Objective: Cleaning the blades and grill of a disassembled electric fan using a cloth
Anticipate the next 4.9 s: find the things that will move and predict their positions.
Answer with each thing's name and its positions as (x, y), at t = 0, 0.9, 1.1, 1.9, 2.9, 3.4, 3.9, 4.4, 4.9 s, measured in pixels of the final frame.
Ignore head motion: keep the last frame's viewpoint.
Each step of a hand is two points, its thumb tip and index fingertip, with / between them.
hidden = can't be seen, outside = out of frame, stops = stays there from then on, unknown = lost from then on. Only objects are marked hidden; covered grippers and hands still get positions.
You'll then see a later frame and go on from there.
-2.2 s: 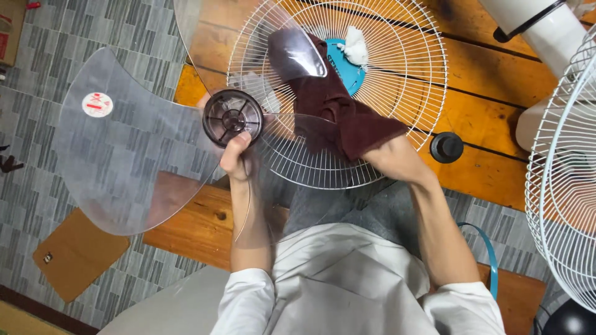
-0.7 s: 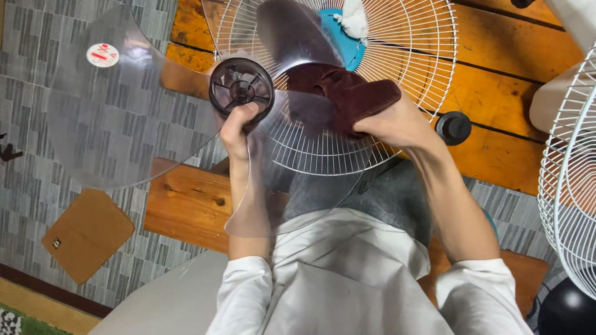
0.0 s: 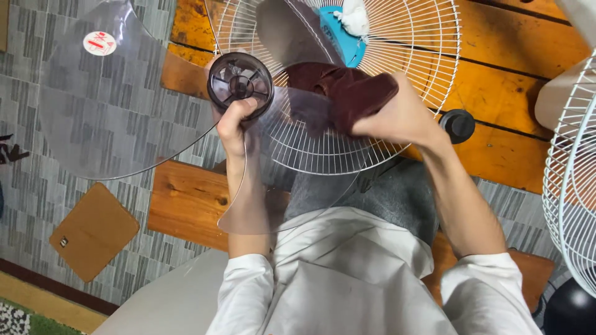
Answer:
clear three-blade fan propeller: (240, 85) (218, 114) (218, 119) (190, 142) (211, 134) (214, 139) (196, 149) (214, 128) (205, 140)
maroon cloth: (326, 79) (324, 83) (322, 80) (312, 89) stops
crumpled white tissue: (353, 16) (353, 16) (353, 16) (345, 19) (328, 67) (328, 77) (336, 81) (322, 108) (368, 120)
left hand: (263, 100)/(252, 74) (242, 130)/(206, 90) (235, 134)/(210, 99) (208, 154)/(160, 117) (239, 149)/(247, 145) (246, 149)/(245, 143) (215, 146)/(203, 138) (233, 142)/(205, 124) (238, 155)/(193, 121)
right hand: (344, 122)/(362, 116) (340, 136)/(341, 126) (345, 108)/(344, 109) (349, 38)/(350, 19) (331, 80)/(331, 82) (329, 92)/(330, 87) (342, 101)/(341, 98) (336, 116)/(330, 93) (354, 139)/(354, 122)

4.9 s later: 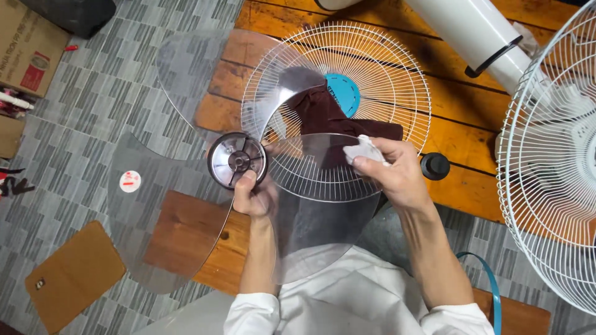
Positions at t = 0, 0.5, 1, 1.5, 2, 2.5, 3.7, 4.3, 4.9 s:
clear three-blade fan propeller: (237, 161) (255, 154) (260, 157) (263, 159) (263, 165) (240, 161) (239, 158) (256, 161) (254, 158)
crumpled white tissue: (364, 153) (367, 165) (357, 162) (372, 169) (368, 162) (418, 138) (367, 175) (377, 171) (371, 163)
left hand: (260, 177)/(231, 146) (266, 165)/(256, 144) (278, 165)/(265, 143) (276, 174)/(261, 140) (278, 179)/(246, 142) (264, 167)/(241, 147) (252, 169)/(254, 151) (275, 166)/(254, 146) (282, 164)/(257, 144)
right hand: (354, 165)/(354, 155) (379, 154)/(361, 159) (367, 165)/(352, 157) (360, 171)/(362, 169) (367, 172)/(371, 142) (419, 147)/(425, 130) (357, 180)/(354, 160) (371, 162)/(368, 140) (357, 171)/(361, 149)

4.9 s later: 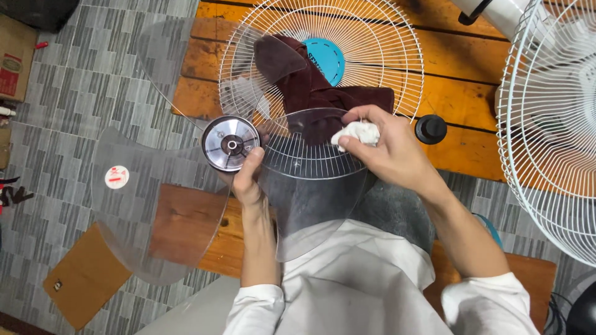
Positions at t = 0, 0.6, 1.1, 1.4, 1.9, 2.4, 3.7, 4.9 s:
clear three-blade fan propeller: (231, 144) (227, 147) (241, 144) (246, 140) (245, 139) (249, 135) (207, 159) (195, 167)
crumpled white tissue: (357, 135) (376, 116) (354, 139) (362, 112) (355, 130) (356, 110) (386, 133) (364, 151)
left hand: (261, 148)/(232, 129) (256, 149)/(229, 126) (270, 152)/(225, 122) (273, 151)/(228, 115) (267, 148)/(259, 123) (281, 142)/(235, 120) (238, 163)/(209, 135) (226, 181)/(192, 149)
right hand: (341, 146)/(344, 122) (372, 105)/(350, 83) (348, 136)/(336, 100) (363, 106)/(347, 97) (350, 133)/(340, 104) (352, 104)/(345, 115) (375, 127)/(364, 106) (372, 140)/(342, 153)

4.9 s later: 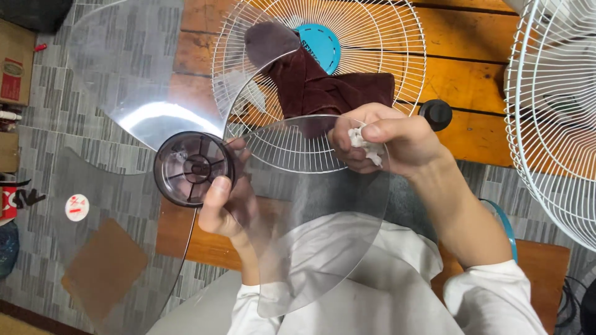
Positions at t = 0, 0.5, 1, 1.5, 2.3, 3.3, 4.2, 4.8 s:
clear three-blade fan propeller: (195, 168) (191, 176) (204, 171) (209, 159) (205, 151) (201, 158) (200, 133) (221, 131)
crumpled white tissue: (366, 144) (362, 152) (363, 119) (363, 116) (333, 109) (361, 212) (368, 226) (314, 198)
left hand: (226, 181)/(191, 150) (224, 188)/(189, 154) (248, 183)/(215, 147) (244, 169)/(213, 138) (230, 157)/(207, 128) (236, 153)/(202, 131) (227, 137)/(196, 116) (248, 126)/(215, 108)
right hand: (373, 132)/(344, 147) (367, 137)/(341, 155) (343, 144)/(332, 136) (345, 136)/(331, 134) (356, 103)/(327, 81) (371, 227)/(359, 205) (393, 235)/(382, 234) (370, 171)/(310, 175)

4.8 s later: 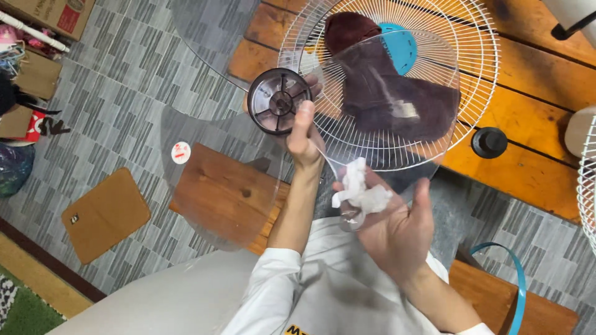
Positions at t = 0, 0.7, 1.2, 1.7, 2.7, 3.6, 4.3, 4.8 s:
clear three-blade fan propeller: (280, 101) (271, 102) (261, 104) (261, 104) (279, 114) (322, 93) (305, 112) (297, 117)
crumpled white tissue: (359, 191) (371, 213) (367, 203) (361, 213) (457, 93) (457, 83) (409, 60) (404, 43)
left hand: (309, 103)/(281, 76) (310, 111)/(288, 77) (295, 102)/(264, 78) (298, 102)/(269, 77) (313, 119)/(286, 95) (290, 89)/(304, 64) (268, 101)/(281, 88) (255, 106)/(281, 96)
right hand: (425, 178)/(363, 167) (353, 205)/(355, 227) (376, 217)/(351, 180) (342, 207)/(343, 224) (451, 107)/(459, 85) (456, 56)/(438, 71) (399, 36)/(395, 60) (392, 40)/(394, 53)

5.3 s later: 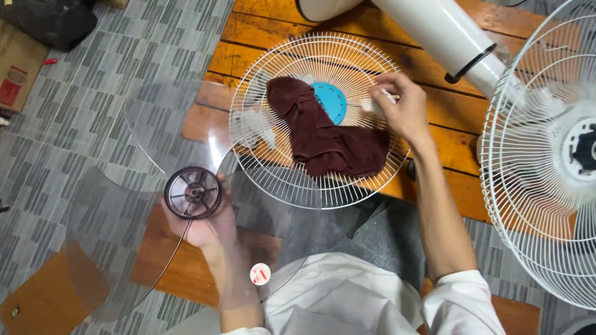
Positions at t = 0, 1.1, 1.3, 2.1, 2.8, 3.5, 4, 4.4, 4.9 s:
clear three-blade fan propeller: (193, 193) (203, 179) (208, 177) (235, 167) (231, 167) (227, 162) (216, 156) (211, 156) (207, 161)
maroon cloth: (321, 135) (314, 147) (314, 147) (317, 158) (311, 159) (313, 177) (309, 175) (308, 175) (331, 172)
crumpled white tissue: (378, 100) (360, 106) stops
left hand: (165, 202)/(182, 185) (177, 189)/(188, 177) (188, 185)/(190, 172) (203, 172)/(210, 158) (195, 180)/(204, 156) (194, 166)/(204, 153) (189, 164)/(195, 152) (183, 159)/(191, 150) (179, 165)/(188, 156)
right hand: (373, 97)/(377, 80) (352, 143)/(348, 147) (339, 146)/(336, 150) (263, 186)/(256, 162) (264, 209)/(244, 195) (272, 248)/(257, 214) (277, 274)/(261, 231) (276, 244)/(253, 236) (325, 187)/(306, 167)

